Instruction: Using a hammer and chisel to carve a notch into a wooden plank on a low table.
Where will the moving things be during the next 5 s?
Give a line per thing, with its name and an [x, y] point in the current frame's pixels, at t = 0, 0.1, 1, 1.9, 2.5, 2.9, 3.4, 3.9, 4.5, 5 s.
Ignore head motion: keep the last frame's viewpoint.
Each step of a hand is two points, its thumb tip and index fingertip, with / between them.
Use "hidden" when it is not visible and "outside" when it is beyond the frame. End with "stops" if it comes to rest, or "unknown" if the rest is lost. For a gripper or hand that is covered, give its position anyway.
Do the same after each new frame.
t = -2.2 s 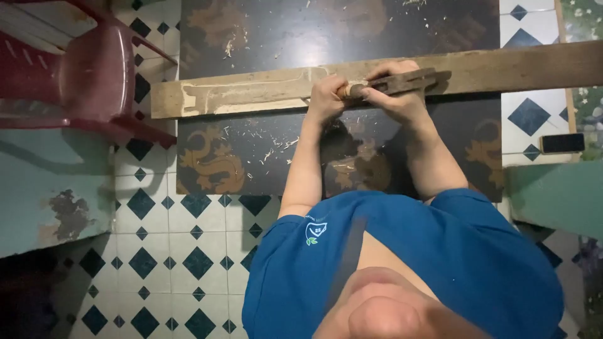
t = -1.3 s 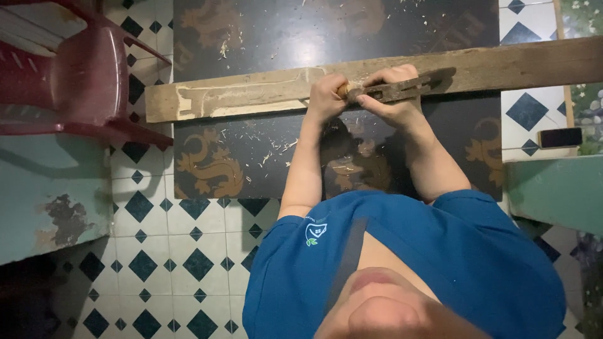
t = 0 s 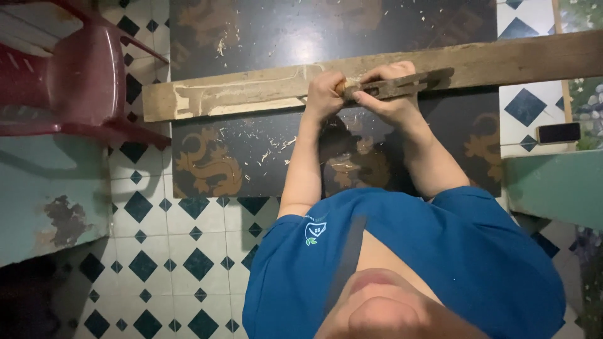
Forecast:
claw hammer: [392, 88] [393, 88] [394, 88] [390, 88] [392, 97] [394, 94] [391, 90] [382, 98] [392, 93] [391, 95]
left hand: [353, 86]/[335, 93] [351, 87]/[337, 93] [353, 87]/[338, 93] [343, 88]/[333, 94] [349, 85]/[341, 90] [356, 92]/[342, 88] [351, 90]/[340, 91] [357, 94]/[345, 94] [353, 96]/[343, 98] [354, 98]/[338, 99]
right hand: [353, 93]/[362, 85] [353, 94]/[361, 86] [356, 94]/[363, 87] [350, 94]/[358, 87] [346, 111]/[353, 89] [349, 105]/[356, 88] [347, 102]/[356, 85] [339, 111]/[349, 96] [350, 104]/[358, 87] [347, 103]/[356, 87]

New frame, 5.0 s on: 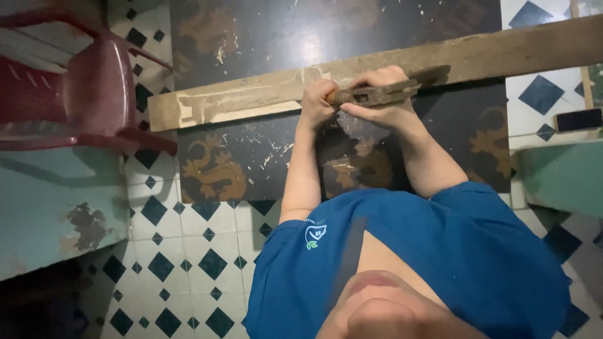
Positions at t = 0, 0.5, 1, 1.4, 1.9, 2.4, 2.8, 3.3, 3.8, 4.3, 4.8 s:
claw hammer: [384, 94] [385, 96] [387, 98] [385, 95] [386, 91] [393, 81] [388, 78] [390, 69] [388, 64] [397, 71] [396, 69]
wooden-handled chisel: [331, 97] [333, 97] [333, 96] [332, 95] [331, 90] [331, 84] [331, 88] [335, 86] [331, 85] [338, 90] [339, 91]
left hand: [350, 98]/[335, 100] [349, 97]/[340, 97] [351, 95]/[340, 97] [353, 98]/[335, 100] [350, 92]/[337, 95] [356, 90]/[339, 88] [347, 85]/[333, 94] [357, 86]/[337, 92] [354, 90]/[337, 93] [350, 92]/[338, 96] [358, 92]/[340, 97]
right hand: [340, 105]/[349, 88] [342, 111]/[353, 80] [342, 111]/[353, 83] [346, 112]/[353, 83] [349, 113]/[354, 80] [355, 103]/[359, 72] [358, 100]/[359, 72] [355, 88]/[361, 66] [352, 81]/[359, 61] [353, 89]/[365, 68] [356, 89]/[366, 69]

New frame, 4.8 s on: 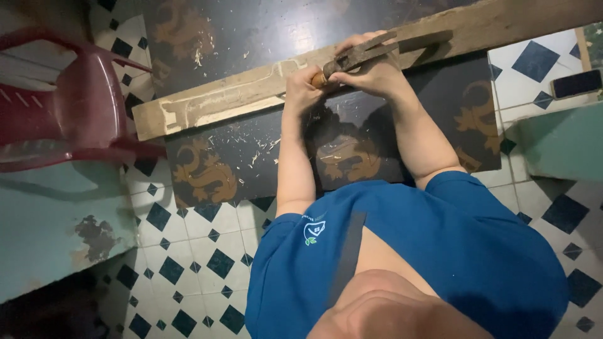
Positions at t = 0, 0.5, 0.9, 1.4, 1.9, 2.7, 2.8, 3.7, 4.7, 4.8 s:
wooden-handled chisel: [318, 81] [319, 81] [317, 79] [319, 82] [321, 82] [317, 85] [315, 84] [304, 79] [304, 74] [305, 74]
left hand: [337, 80]/[319, 87] [325, 83]/[318, 87] [322, 82]/[315, 85] [324, 84]/[314, 89] [322, 86]/[319, 87] [327, 89]/[315, 91] [323, 87]/[313, 89] [326, 82]/[312, 83] [321, 79]/[309, 82] [321, 79]/[311, 81]
right hand: [330, 78]/[339, 56] [331, 80]/[339, 57] [331, 79]/[338, 56] [333, 83]/[341, 60] [335, 79]/[341, 56] [329, 85]/[338, 65] [325, 81]/[333, 63] [321, 71]/[331, 53] stops

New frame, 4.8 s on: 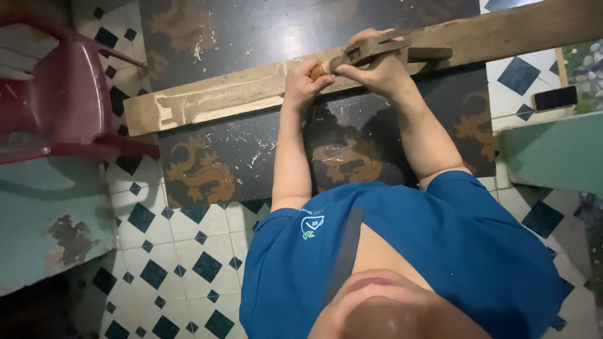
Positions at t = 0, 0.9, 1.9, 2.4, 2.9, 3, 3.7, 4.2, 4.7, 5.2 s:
left hand: [333, 78]/[320, 80] [337, 81]/[325, 76] [340, 80]/[331, 76] [344, 80]/[337, 75] [334, 81]/[331, 76] [333, 81]/[332, 73] [337, 80]/[327, 78] [339, 82]/[332, 76] stops

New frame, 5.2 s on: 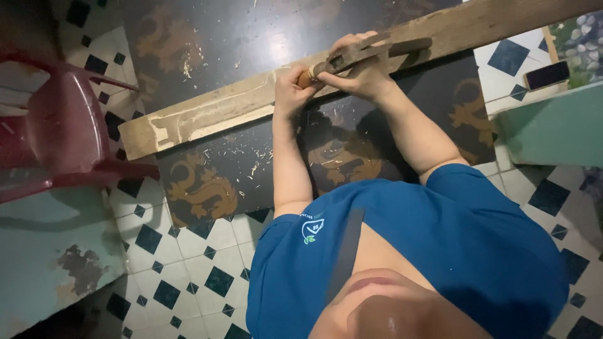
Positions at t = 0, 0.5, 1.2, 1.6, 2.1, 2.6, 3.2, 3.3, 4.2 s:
left hand: [325, 83]/[317, 75] [309, 78]/[304, 82] [306, 89]/[303, 88] [310, 90]/[304, 88] [307, 91]/[305, 86] [309, 90]/[304, 87] [309, 91]/[304, 89] [312, 89]/[305, 85] [310, 92]/[303, 90]
right hand: [318, 75]/[332, 52] [315, 81]/[328, 60] [323, 61]/[332, 50] [321, 60]/[331, 51] [324, 71]/[334, 55] [315, 72]/[331, 51] [319, 69]/[334, 46] [316, 72]/[327, 53] [320, 76]/[333, 56]

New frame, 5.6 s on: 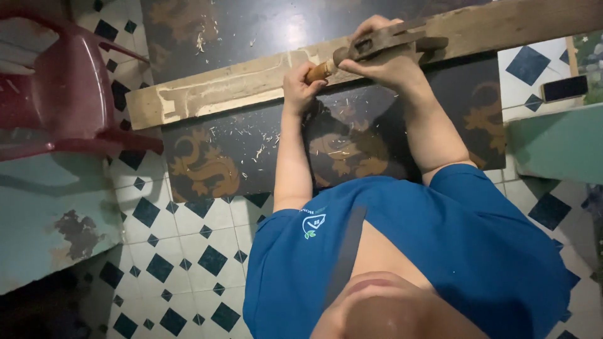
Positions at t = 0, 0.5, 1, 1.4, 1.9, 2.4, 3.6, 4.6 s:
claw hammer: [387, 40] [383, 43] [386, 42] [387, 44] [383, 33] [370, 40] [382, 35] [385, 37]
left hand: [324, 81]/[319, 78] [324, 79]/[319, 77] [328, 78]/[321, 76] [338, 77]/[324, 77] [325, 75]/[314, 77] [327, 76]/[312, 80] [320, 73]/[303, 78] [319, 75]/[305, 78]
right hand: [338, 62]/[353, 41] [333, 70]/[347, 47] [338, 64]/[351, 42] [342, 66]/[355, 48] [341, 63]/[351, 37] [325, 66]/[334, 43] [334, 58]/[345, 34] [338, 60]/[349, 35]

